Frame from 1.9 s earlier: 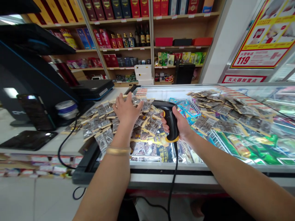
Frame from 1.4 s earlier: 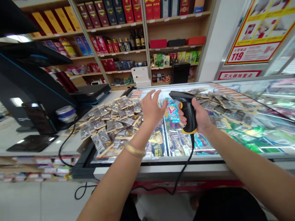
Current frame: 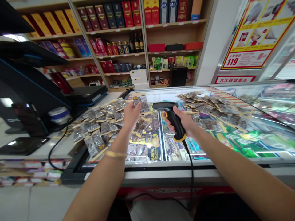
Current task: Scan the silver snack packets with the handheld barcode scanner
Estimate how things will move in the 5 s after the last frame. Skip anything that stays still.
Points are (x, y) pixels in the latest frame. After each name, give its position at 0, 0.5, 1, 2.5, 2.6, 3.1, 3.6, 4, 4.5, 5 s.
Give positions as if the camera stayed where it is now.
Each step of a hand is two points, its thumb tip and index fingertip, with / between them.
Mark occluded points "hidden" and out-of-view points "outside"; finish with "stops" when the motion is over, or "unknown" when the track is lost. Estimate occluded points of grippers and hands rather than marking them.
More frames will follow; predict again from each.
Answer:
black and yellow barcode scanner: (174, 119) (168, 123) (168, 122) (211, 121) (224, 123) (228, 126) (200, 119) (180, 123) stops
silver snack packet: hidden hidden hidden hidden hidden (192, 119) (160, 107) (147, 104) (151, 107) (151, 109)
left hand: (142, 103)/(142, 101) (140, 103)/(142, 101) (136, 102)/(133, 95) (172, 107)/(170, 99) (183, 112)/(180, 105) (196, 120)/(183, 115) (163, 110)/(162, 111) (150, 103)/(149, 107) (152, 107)/(152, 110) (152, 107)/(151, 107)
right hand: (173, 105)/(166, 117) (168, 110)/(162, 121) (168, 109)/(162, 120) (216, 108)/(202, 117) (230, 110)/(214, 119) (233, 112)/(218, 121) (201, 105)/(191, 116) (178, 108)/(172, 119) (177, 112)/(171, 122) (179, 110)/(174, 121)

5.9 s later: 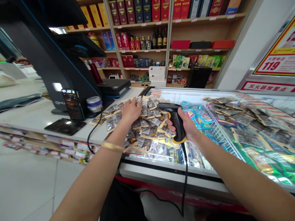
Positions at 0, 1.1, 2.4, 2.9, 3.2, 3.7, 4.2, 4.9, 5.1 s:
black and yellow barcode scanner: (176, 120) outside (213, 123) (216, 127) (216, 129) (217, 128) (204, 117) (194, 120) (205, 121)
silver snack packet: hidden (250, 133) (181, 105) (181, 107) (180, 107) (180, 106) (149, 87) hidden hidden
left hand: (139, 102)/(135, 99) (243, 128)/(236, 120) (182, 106)/(182, 106) (181, 107)/(183, 108) (181, 107)/(183, 108) (181, 108)/(182, 107) (148, 87)/(144, 81) (150, 98)/(145, 93) (154, 94)/(149, 88)
right hand: (177, 106)/(168, 116) outside/(288, 136) (217, 107)/(203, 117) (219, 114)/(206, 124) (216, 115)/(205, 125) (220, 115)/(207, 125) (208, 101)/(195, 112) (197, 105)/(186, 116) (209, 105)/(197, 115)

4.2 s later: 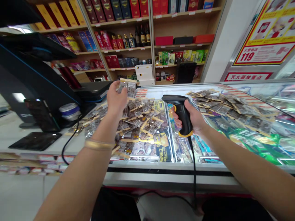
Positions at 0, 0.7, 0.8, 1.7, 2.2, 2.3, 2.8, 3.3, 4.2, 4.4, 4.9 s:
black and yellow barcode scanner: (182, 114) (174, 118) (184, 118) (266, 124) (267, 124) (263, 123) (206, 115) (203, 125) (204, 121) (191, 116) (168, 122)
silver snack packet: hidden hidden hidden (218, 109) (206, 115) (199, 114) (168, 108) (170, 108) (164, 99) (136, 90) (125, 103)
left hand: (126, 89)/(122, 82) (130, 99)/(126, 95) (133, 95)/(129, 89) (215, 106)/(214, 107) (198, 117)/(198, 115) (190, 119)/(190, 117) (174, 115)/(166, 108) (174, 118)/(168, 102) (168, 109)/(162, 91) (143, 99)/(133, 81) (136, 111)/(130, 98)
right hand: (184, 97)/(174, 110) (175, 102)/(166, 114) (186, 101)/(176, 113) (278, 109)/(253, 118) (281, 110)/(254, 119) (275, 109)/(250, 119) (209, 98)/(196, 110) (201, 111)/(193, 122) (207, 107)/(195, 117) (193, 101)/(183, 114) (167, 108)/(161, 119)

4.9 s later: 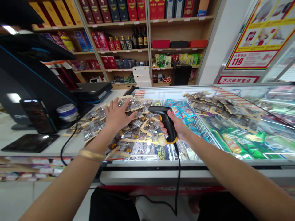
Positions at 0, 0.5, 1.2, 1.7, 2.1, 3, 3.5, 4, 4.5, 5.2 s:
black and yellow barcode scanner: (167, 122) (178, 119) (233, 117) (231, 120) (227, 124) (223, 121) (171, 120) (174, 123) (212, 116) (235, 118)
silver snack packet: hidden hidden (205, 108) (190, 114) (189, 114) (181, 105) (127, 102) hidden hidden hidden
left hand: (136, 112)/(130, 99) (145, 106)/(140, 95) (207, 108)/(204, 105) (190, 117)/(186, 117) (187, 121)/(184, 115) (178, 113)/(174, 101) (130, 105)/(124, 99) (133, 104)/(125, 96) (173, 104)/(171, 97) (203, 122)/(200, 115)
right hand: (166, 108)/(160, 119) (179, 104)/(171, 115) (240, 104)/(225, 113) (236, 106)/(222, 116) (230, 111)/(216, 121) (228, 109)/(213, 119) (171, 105)/(163, 116) (175, 109)/(166, 120) (216, 101)/(204, 112) (242, 105)/(226, 114)

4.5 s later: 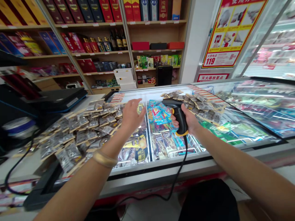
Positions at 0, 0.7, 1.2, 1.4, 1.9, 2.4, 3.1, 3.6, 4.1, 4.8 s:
black and yellow barcode scanner: (179, 115) (200, 115) (201, 115) (201, 115) (200, 116) (200, 119) (199, 120) (166, 119) (152, 125) (192, 115)
silver snack packet: hidden (174, 109) (173, 109) (171, 111) (170, 115) (170, 111) (171, 111) (118, 104) (99, 107) hidden
left hand: (144, 107)/(142, 100) (177, 121)/(175, 114) (172, 118)/(172, 114) (169, 120)/(169, 116) (173, 119)/(164, 114) (170, 116)/(169, 116) (171, 116)/(170, 117) (116, 108)/(111, 99) (115, 120)/(116, 111) (158, 109)/(159, 106)
right hand: (181, 101)/(173, 112) (203, 103)/(193, 112) (204, 101)/(192, 110) (205, 102)/(194, 111) (204, 103)/(193, 113) (201, 106)/(191, 117) (201, 108)/(191, 118) (166, 105)/(159, 117) (151, 112)/(145, 123) (194, 103)/(185, 112)

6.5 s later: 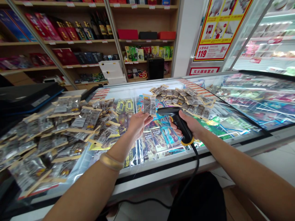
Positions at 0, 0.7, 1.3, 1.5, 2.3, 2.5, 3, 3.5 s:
black and yellow barcode scanner: (180, 123) (165, 121) (114, 126) (119, 127) (131, 119) (155, 116) (218, 119) (220, 121)
silver snack packet: (150, 105) (111, 90) (56, 115) (58, 114) hidden hidden hidden hidden
left hand: (149, 114)/(148, 115) (104, 98)/(109, 101) (59, 119)/(51, 110) (60, 117)/(53, 109) (65, 108)/(62, 96) (101, 104)/(98, 91) (179, 114)/(179, 108) (186, 109)/(184, 110)
right hand: (180, 110)/(172, 121) (165, 106)/(157, 118) (111, 110)/(105, 124) (117, 111)/(111, 124) (131, 103)/(122, 116) (155, 99)/(147, 112) (224, 106)/(211, 115) (225, 107)/(211, 116)

